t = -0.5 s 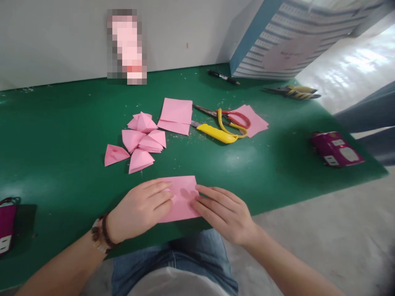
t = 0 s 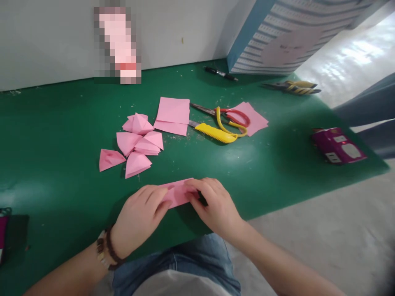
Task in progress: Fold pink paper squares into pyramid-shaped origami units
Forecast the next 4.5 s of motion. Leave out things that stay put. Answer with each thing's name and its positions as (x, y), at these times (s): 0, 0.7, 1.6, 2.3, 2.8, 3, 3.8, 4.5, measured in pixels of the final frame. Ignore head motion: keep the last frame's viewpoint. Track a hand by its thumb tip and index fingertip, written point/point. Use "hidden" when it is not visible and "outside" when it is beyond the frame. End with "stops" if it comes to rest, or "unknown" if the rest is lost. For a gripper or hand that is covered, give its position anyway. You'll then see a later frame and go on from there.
pink paper square: (178, 193) (176, 190) (176, 191) (178, 190) (176, 189) (176, 189) (177, 193) (169, 194)
left hand: (170, 199)/(169, 195) (165, 201)/(174, 195) (164, 202)/(175, 193) (168, 200)/(175, 194) (170, 200)/(174, 198) (171, 201)/(176, 196) (161, 196)/(175, 196) (160, 197)/(172, 197)
right hand: (192, 190)/(185, 188) (188, 185)/(182, 183) (189, 185)/(182, 183) (192, 187)/(187, 182) (175, 203)/(171, 201) (179, 200)/(174, 196) (196, 195)/(193, 185) (166, 201)/(169, 183)

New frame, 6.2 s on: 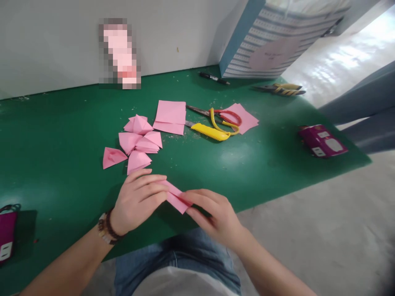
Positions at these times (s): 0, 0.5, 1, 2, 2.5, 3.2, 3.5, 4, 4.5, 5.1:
pink paper square: (174, 196) (177, 186) (177, 183) (174, 181) (175, 181) (175, 182) (177, 180) stops
left hand: (164, 190)/(168, 198) (161, 191)/(169, 199) (169, 195)/(169, 194) (161, 190)/(174, 186) stops
right hand: (189, 204)/(181, 196) (197, 192)/(192, 190) (191, 182)/(186, 176) (186, 172)/(182, 175) (185, 172)/(182, 175) (185, 172)/(182, 175) (193, 177)/(187, 173) (183, 213)/(174, 209) (189, 206)/(181, 202) (206, 198)/(201, 192)

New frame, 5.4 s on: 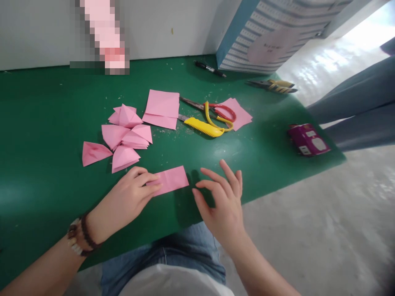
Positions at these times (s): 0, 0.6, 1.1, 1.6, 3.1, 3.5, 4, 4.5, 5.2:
left hand: (155, 189)/(163, 186) (144, 185)/(166, 181) (155, 192)/(165, 188) (151, 191)/(162, 195) (156, 192)/(164, 186) (155, 197)/(168, 192) stops
right hand: (197, 187)/(197, 187) (161, 190)/(160, 192) (169, 186)/(170, 189) (187, 181)/(189, 180) (180, 198)/(172, 196) (175, 188)/(171, 191) (175, 188)/(169, 189) (176, 186)/(169, 188) (174, 190)/(173, 193)

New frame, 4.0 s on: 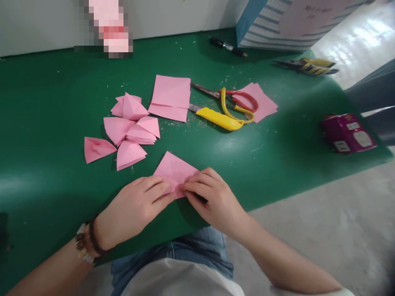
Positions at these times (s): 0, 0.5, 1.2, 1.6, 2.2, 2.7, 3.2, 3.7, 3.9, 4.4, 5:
left hand: (163, 198)/(179, 193) (165, 200)/(181, 192) (164, 197)/(180, 194) (166, 197)/(179, 193) (170, 199)/(180, 193) (170, 201)/(181, 195) (168, 200)/(177, 194) (166, 212)/(174, 197) (167, 218)/(173, 200) stops
right hand: (185, 189)/(179, 190) (186, 187)/(179, 188) (185, 192)/(183, 194) (173, 198)/(176, 204) (183, 221)/(177, 227) (196, 215)/(191, 211) (215, 203)/(213, 200) (195, 197)/(191, 198) (195, 204)/(188, 202) (185, 187)/(183, 188) (183, 188)/(181, 187)

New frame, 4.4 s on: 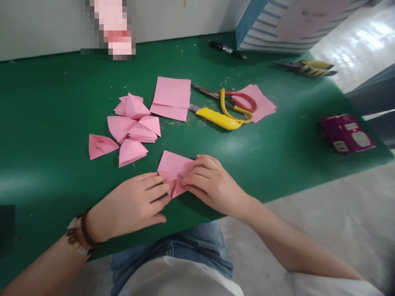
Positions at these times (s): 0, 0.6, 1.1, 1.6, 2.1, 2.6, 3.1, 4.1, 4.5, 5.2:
pink paper square: (176, 173) (175, 173) (175, 173) (175, 174) (176, 173) (179, 174) (179, 174) (180, 175) (179, 174) (186, 178)
left hand: (166, 212)/(172, 197) (166, 214)/(175, 197) (165, 212)/(173, 200) (164, 212)/(177, 195) (167, 216)/(174, 201) (167, 218)/(172, 200) (167, 217)/(174, 201) (164, 225)/(177, 184) (165, 223)/(175, 189) (168, 219)/(174, 193)
right hand: (184, 183)/(182, 185) (183, 184)/(180, 184) (182, 183)/(179, 184) (183, 183)/(178, 184) (189, 187)/(183, 186) (189, 219)/(182, 215) (206, 207)/(204, 205) (187, 188)/(187, 192) (179, 196)/(179, 198) (202, 200)/(192, 199)

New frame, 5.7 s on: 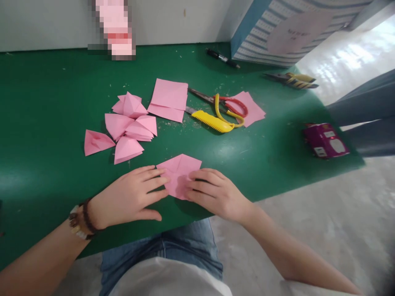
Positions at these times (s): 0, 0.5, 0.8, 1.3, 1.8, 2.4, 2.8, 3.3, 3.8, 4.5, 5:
left hand: (161, 214)/(168, 194) (161, 214)/(170, 193) (161, 216)/(175, 192) (161, 218)/(172, 192) (163, 219)/(173, 192) (162, 220)/(174, 191) (161, 220)/(173, 193) (161, 216)/(172, 193) (162, 225)/(176, 176) (163, 223)/(175, 181) (162, 216)/(171, 195)
right hand: (191, 193)/(184, 194) (181, 175)/(178, 176) (180, 175)/(180, 177) (181, 174)/(179, 176) (180, 174)/(178, 175) (190, 214)/(189, 208) (187, 217)/(185, 210) (207, 204)/(210, 197) (187, 182)/(185, 186) (175, 191)/(174, 197) (198, 182)/(189, 183)

